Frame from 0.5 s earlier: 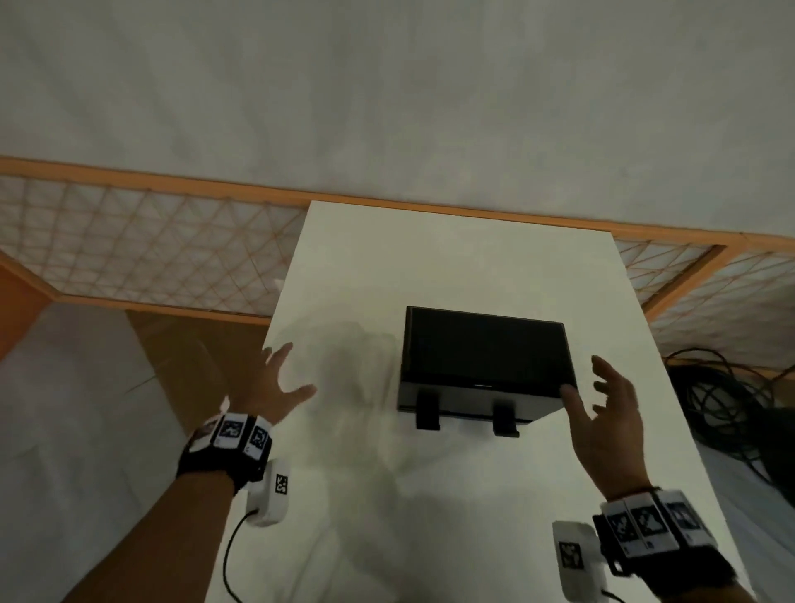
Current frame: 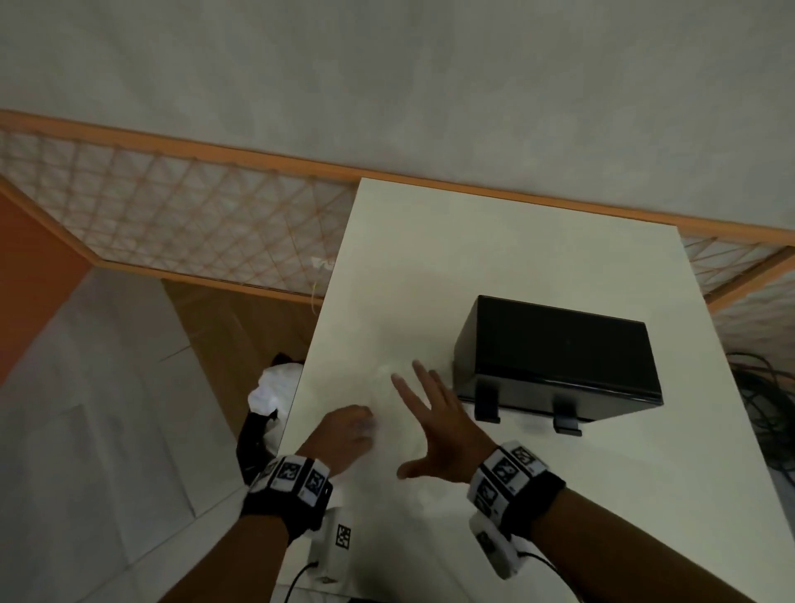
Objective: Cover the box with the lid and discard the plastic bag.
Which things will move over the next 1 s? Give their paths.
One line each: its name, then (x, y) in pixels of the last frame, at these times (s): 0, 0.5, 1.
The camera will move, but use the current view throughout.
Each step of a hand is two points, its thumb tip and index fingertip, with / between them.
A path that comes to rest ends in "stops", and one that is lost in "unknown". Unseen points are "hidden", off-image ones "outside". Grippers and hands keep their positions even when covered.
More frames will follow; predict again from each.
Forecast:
clear plastic bag: (390, 423) (394, 408) (470, 421)
left hand: (373, 439)/(381, 427) (421, 412)/(405, 360) (489, 384)/(497, 381)
right hand: (397, 468)/(395, 373) (388, 408)/(399, 401) (456, 449)/(448, 361)

